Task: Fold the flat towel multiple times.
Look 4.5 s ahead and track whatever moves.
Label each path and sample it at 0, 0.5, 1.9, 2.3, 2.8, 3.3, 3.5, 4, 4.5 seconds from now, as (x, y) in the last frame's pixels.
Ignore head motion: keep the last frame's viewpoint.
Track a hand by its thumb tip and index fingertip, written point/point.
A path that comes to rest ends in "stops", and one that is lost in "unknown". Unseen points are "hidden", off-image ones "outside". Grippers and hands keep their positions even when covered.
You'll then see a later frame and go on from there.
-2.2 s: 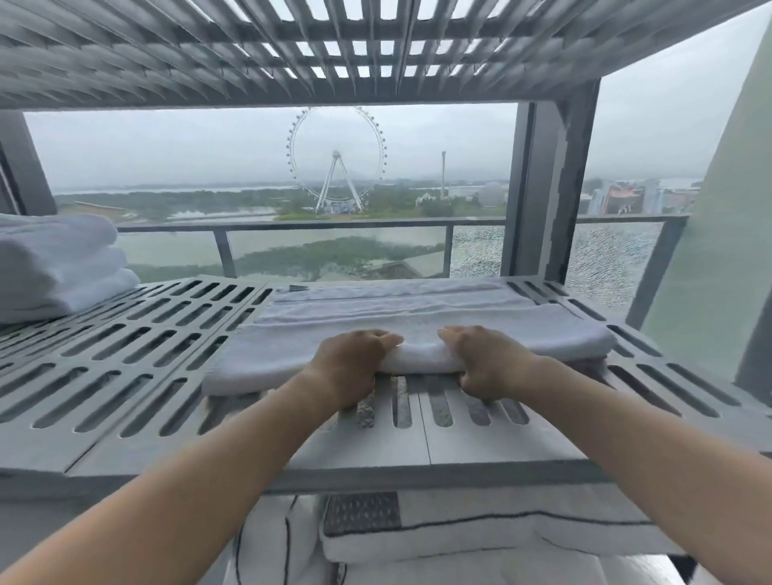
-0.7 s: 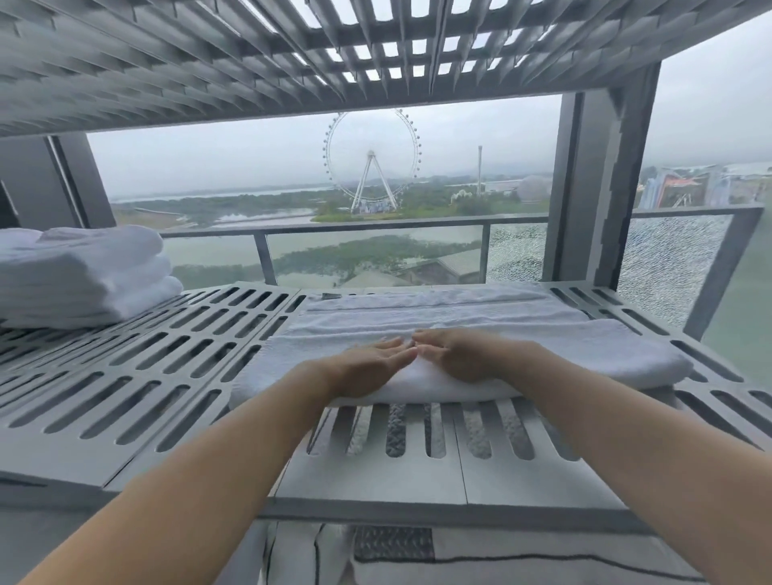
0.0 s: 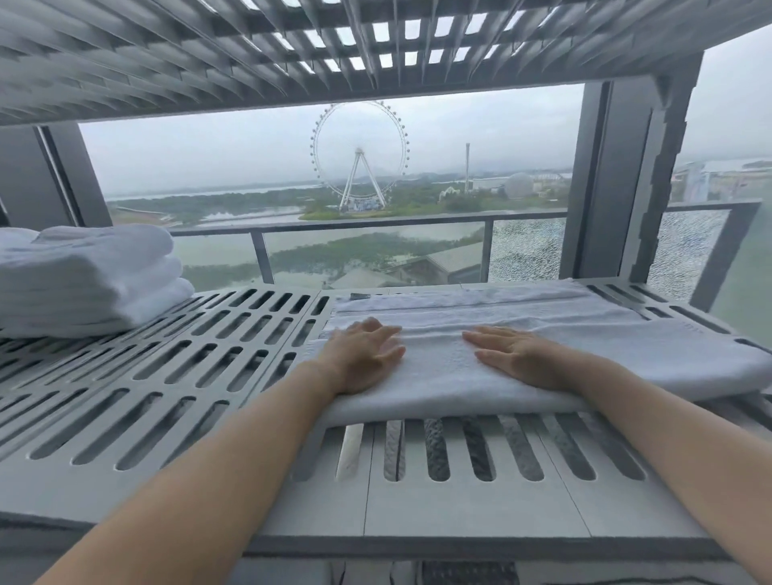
white towel: (495, 350) (488, 352) (467, 364) (467, 364) (469, 364) (467, 360) (466, 363) (479, 354) (492, 359)
left hand: (405, 345)/(403, 324) (395, 339)/(382, 334) (475, 306)/(462, 293) (462, 294)/(454, 282) (457, 292)/(449, 287) (463, 291)/(444, 287) (460, 288)/(446, 277) (421, 289)/(419, 283) (414, 335)/(433, 334)
right hand: (474, 354)/(458, 333) (475, 327)/(479, 326) (497, 299)/(491, 288) (495, 290)/(490, 276) (495, 294)/(495, 288) (499, 284)/(497, 277) (500, 282)/(499, 279) (574, 276)/(558, 273) (670, 326)/(633, 324)

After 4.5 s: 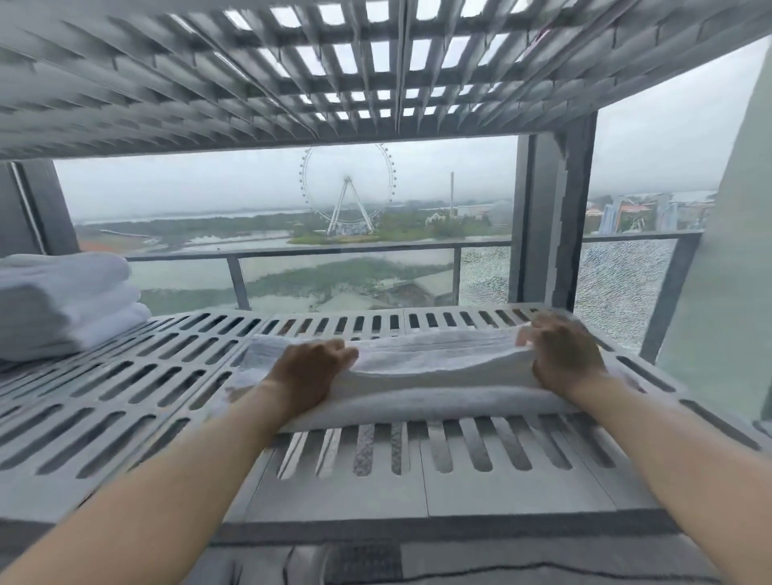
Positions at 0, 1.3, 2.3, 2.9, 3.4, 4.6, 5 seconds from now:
white towel: (410, 376) (420, 383) (421, 386) (442, 385) (446, 385) (432, 381) (432, 381)
left hand: (330, 354)/(348, 354) (387, 416)/(370, 401) (535, 401)/(518, 389) (537, 406)/(527, 401) (545, 378)/(532, 390) (526, 360)/(514, 358) (428, 369)/(424, 354)
right hand: (549, 344)/(524, 344) (501, 400)/(497, 393) (572, 384)/(577, 391) (561, 395)/(543, 385) (560, 368)/(541, 366) (537, 360)/(553, 333) (449, 362)/(448, 366)

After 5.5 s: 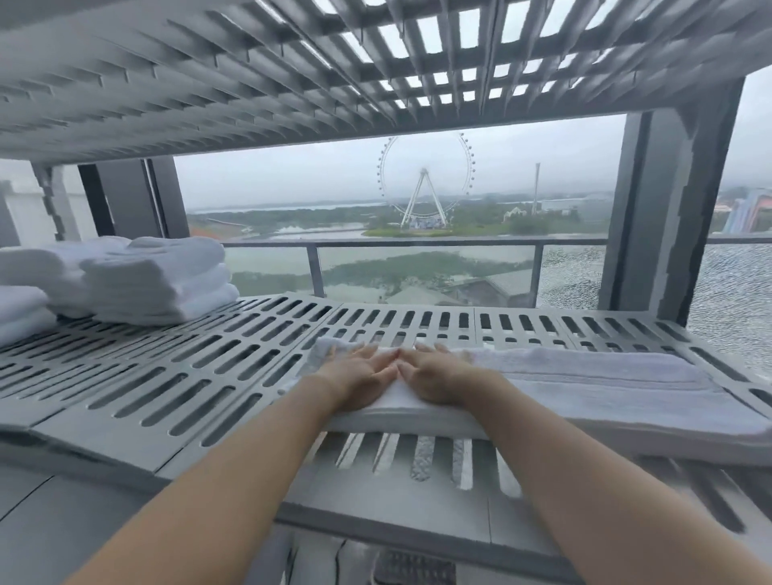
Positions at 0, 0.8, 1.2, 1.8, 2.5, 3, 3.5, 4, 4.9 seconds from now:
white towel: (507, 386) (507, 386) (481, 391) (467, 392) (484, 382) (461, 378) (493, 385) stops
left hand: (398, 365)/(401, 344) (380, 373)/(373, 344) (343, 421)/(357, 378) (346, 416)/(360, 393) (382, 400)/(400, 373) (416, 353)/(412, 374) (464, 368)/(466, 353) (500, 369)/(488, 346) (605, 379)/(593, 356)
right hand: (397, 362)/(397, 346) (391, 364)/(392, 352) (369, 392)/(373, 388) (354, 411)/(365, 392) (383, 390)/(402, 379) (464, 350)/(466, 341) (498, 359)/(500, 346) (536, 369)/(551, 348) (612, 375)/(618, 357)

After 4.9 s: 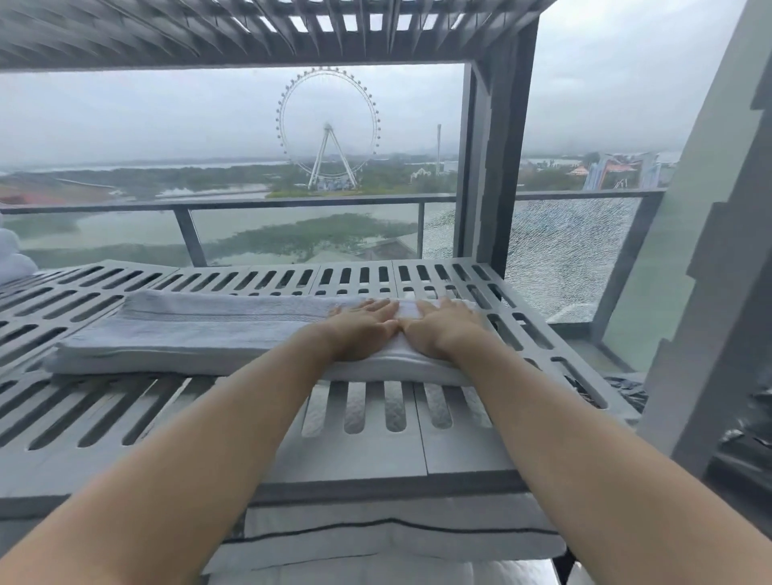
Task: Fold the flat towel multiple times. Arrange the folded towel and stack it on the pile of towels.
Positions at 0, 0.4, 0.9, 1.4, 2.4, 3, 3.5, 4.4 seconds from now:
white towel: (277, 333) (286, 329) (261, 340) (256, 340) (250, 345) (199, 357) (210, 345) (149, 357)
left hand: (397, 318)/(397, 299) (406, 312)/(406, 293) (406, 320)/(386, 299) (404, 308)/(395, 290) (372, 324)/(373, 302) (263, 331)/(289, 313) (173, 343)/(191, 325) (193, 394)/(225, 320)
right hand: (406, 314)/(421, 297) (462, 298)/(451, 299) (435, 294)/(431, 290) (444, 290)/(438, 286) (450, 329)/(463, 317) (445, 329)/(440, 318) (178, 350)/(181, 334) (250, 297)/(237, 306)

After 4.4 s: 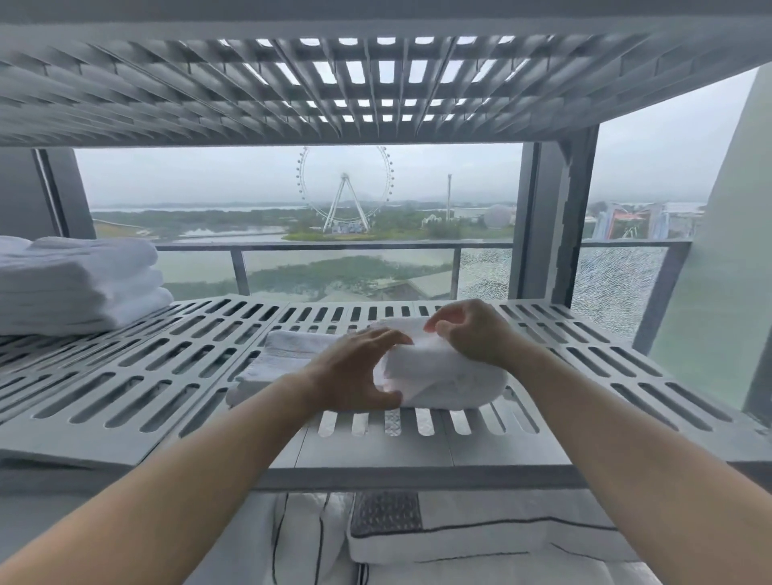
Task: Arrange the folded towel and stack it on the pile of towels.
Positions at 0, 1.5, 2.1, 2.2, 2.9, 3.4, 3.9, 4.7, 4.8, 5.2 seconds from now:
white towel: (404, 364) (409, 369) (409, 370) (411, 374) (434, 361) (423, 349) (419, 351) (405, 347) (424, 347) (416, 343)
left hand: (406, 398)/(412, 342) (354, 350)/(384, 330) (338, 361)/(366, 334) (332, 363)/(360, 339) (382, 386)/(382, 366) (349, 360)/(364, 348) (349, 366)/(357, 354) (423, 388)/(422, 337) (416, 383)/(423, 346) (399, 375)/(413, 333)
right hand: (434, 325)/(421, 331) (471, 350)/(479, 329) (453, 362)/(474, 335) (477, 358)/(483, 323) (494, 354)/(486, 323) (481, 357)/(484, 328) (484, 358)/(480, 330) (475, 358)/(480, 338) (484, 356)/(493, 333) (480, 375)/(478, 331)

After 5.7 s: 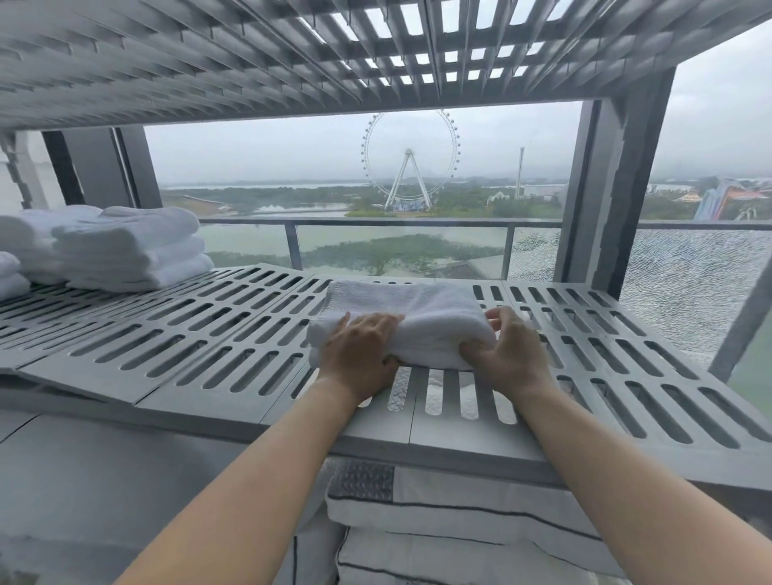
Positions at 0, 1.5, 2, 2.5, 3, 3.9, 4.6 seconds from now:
white towel: (408, 321) (418, 327) (415, 335) (410, 317) (399, 313) (402, 334) (405, 315)
left hand: (393, 351)/(403, 310) (406, 306)/(416, 299) (413, 308)/(414, 291) (404, 337)/(412, 320) (358, 352)/(374, 316) (389, 312)/(390, 297) (389, 344)/(405, 305)
right hand: (466, 342)/(483, 319) (429, 290)/(420, 284) (414, 309)/(409, 293) (422, 332)/(425, 318) (439, 345)/(427, 304) (410, 311)/(403, 302) (414, 360)/(402, 300)

